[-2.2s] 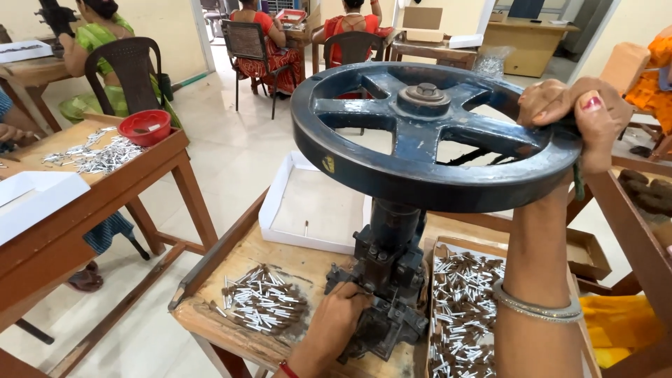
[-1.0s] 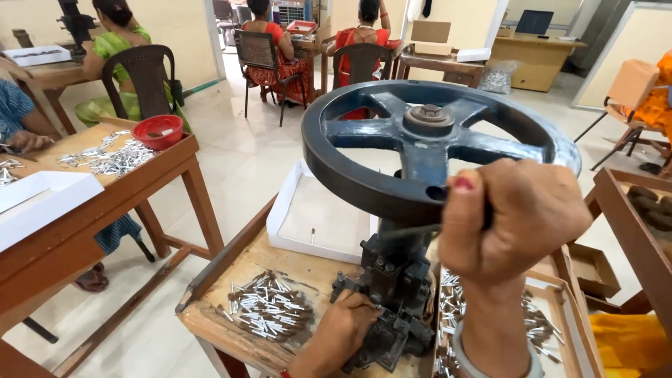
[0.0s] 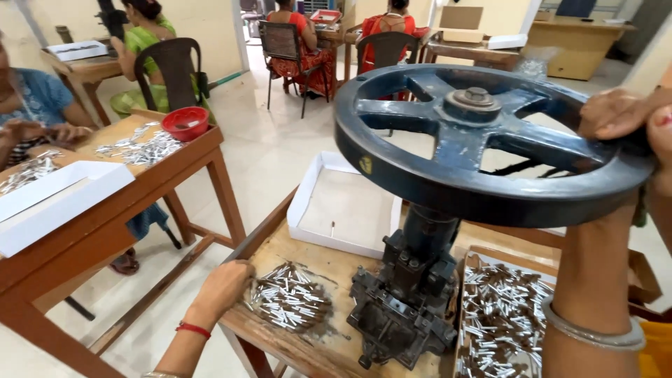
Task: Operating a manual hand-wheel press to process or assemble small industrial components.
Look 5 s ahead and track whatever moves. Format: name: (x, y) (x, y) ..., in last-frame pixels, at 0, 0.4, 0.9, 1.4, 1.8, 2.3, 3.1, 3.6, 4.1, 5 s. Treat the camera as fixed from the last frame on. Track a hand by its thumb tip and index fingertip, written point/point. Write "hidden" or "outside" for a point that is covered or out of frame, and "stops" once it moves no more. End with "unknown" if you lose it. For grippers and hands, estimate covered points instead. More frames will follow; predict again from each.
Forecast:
blue spoked press hand wheel: (475, 109) (464, 106) (460, 110) (460, 109) (466, 111) (467, 111) (468, 105) (460, 106) (470, 119) (479, 108)
left hand: (247, 278)/(248, 279) (248, 283)/(248, 284) (276, 278)/(274, 273) (395, 310)/(391, 308) (390, 306)/(395, 310) (402, 325)/(408, 316) (304, 274)/(302, 270) (392, 312)/(388, 307) (394, 315)/(396, 315) (309, 280)/(311, 283)

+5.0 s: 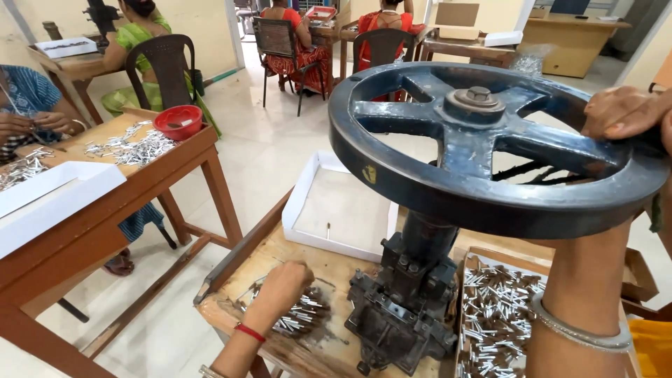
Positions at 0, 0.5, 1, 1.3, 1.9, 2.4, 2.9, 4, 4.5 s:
blue spoked press hand wheel: (474, 108) (462, 107) (459, 109) (464, 116) (459, 105) (471, 102) (461, 104) (459, 108) (468, 103)
left hand: (306, 281)/(308, 284) (351, 303)/(359, 293) (385, 308)/(386, 308) (386, 311)/(390, 311) (433, 353)/(439, 346) (292, 271)/(292, 273) (385, 313)/(386, 304) (396, 316)/(400, 307) (317, 280)/(326, 270)
right hand: (614, 154)/(609, 142) (659, 116)/(608, 138) (654, 121)/(612, 136) (592, 170)/(558, 185) (632, 120)/(599, 125) (668, 104)/(620, 132) (652, 109)/(612, 125) (631, 139)/(591, 152) (645, 108)/(606, 130)

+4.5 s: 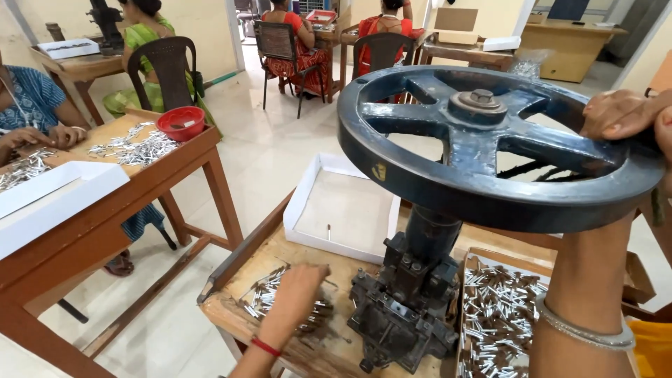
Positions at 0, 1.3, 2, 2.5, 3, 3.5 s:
blue spoked press hand wheel: (477, 110) (471, 109) (465, 120) (474, 113) (472, 112) (468, 113)
left hand: (322, 284)/(330, 273) (395, 321)/(400, 303) (399, 320)/(401, 313) (380, 316)/(387, 308) (313, 279)/(321, 271) (395, 315)/(391, 310)
right hand: (655, 119)/(615, 139) (659, 119)/(624, 144) (527, 166)/(536, 197) (601, 162)/(604, 155) (650, 151)/(609, 152) (666, 122)/(622, 138)

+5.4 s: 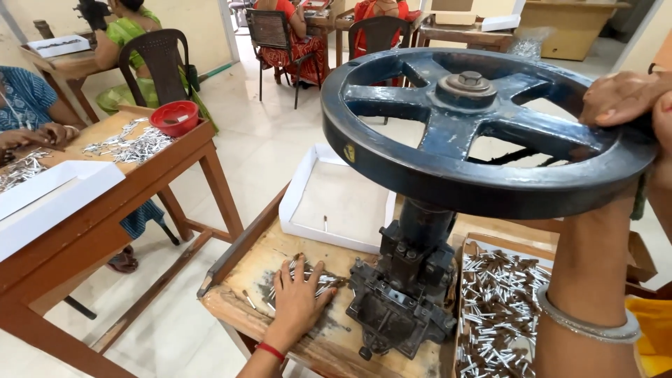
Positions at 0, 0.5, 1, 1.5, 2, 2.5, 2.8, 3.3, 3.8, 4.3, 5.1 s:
left hand: (334, 293)/(321, 264) (295, 270)/(292, 273) (295, 276)/(295, 278) (395, 302)/(391, 297) (391, 304)/(397, 303) (416, 326)/(418, 318) (323, 301)/(326, 293) (334, 299)/(330, 293) (395, 301)/(389, 298) (390, 294)/(396, 297) (412, 317)/(414, 310)

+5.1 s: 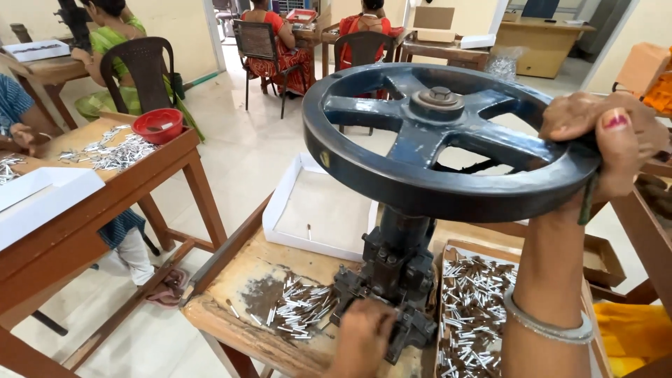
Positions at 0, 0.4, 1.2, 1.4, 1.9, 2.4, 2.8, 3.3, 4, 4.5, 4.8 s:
left hand: (397, 323)/(399, 316) (266, 307)/(252, 311) (373, 309)/(374, 301) (381, 307)/(376, 306) (378, 311)/(379, 311) (413, 353)/(415, 344) (267, 316)/(251, 319) (345, 319)/(348, 305) (375, 313)/(378, 312) (387, 320)/(389, 314) (375, 341)/(373, 333)
right hand: (611, 122)/(579, 140) (594, 120)/(572, 136) (617, 101)/(576, 123) (616, 103)/(578, 129) (532, 173)/(512, 190) (625, 118)/(588, 137) (583, 127)/(568, 136) (618, 105)/(582, 118) (619, 121)/(580, 140) (616, 137)/(582, 150) (564, 148)/(563, 136)

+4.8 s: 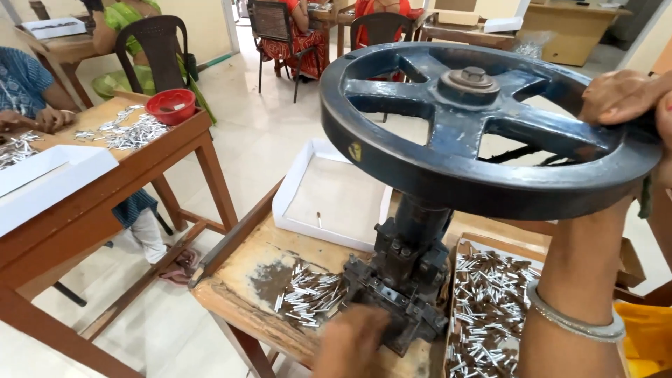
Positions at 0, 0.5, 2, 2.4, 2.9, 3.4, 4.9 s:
blue spoked press hand wheel: (469, 89) (466, 89) (453, 95) (453, 91) (451, 91) (456, 95) (459, 89)
left hand: (382, 328)/(380, 320) (275, 295)/(269, 296) (393, 312)/(395, 306) (299, 296)/(297, 293) (330, 301)/(334, 289) (385, 299)/(383, 298) (277, 292)/(275, 294)
right hand: (596, 140)/(596, 128) (642, 121)/(619, 133) (632, 139)/(605, 145) (639, 125)/(593, 148) (651, 107)/(601, 119) (663, 106)/(612, 118) (593, 107)/(561, 126)

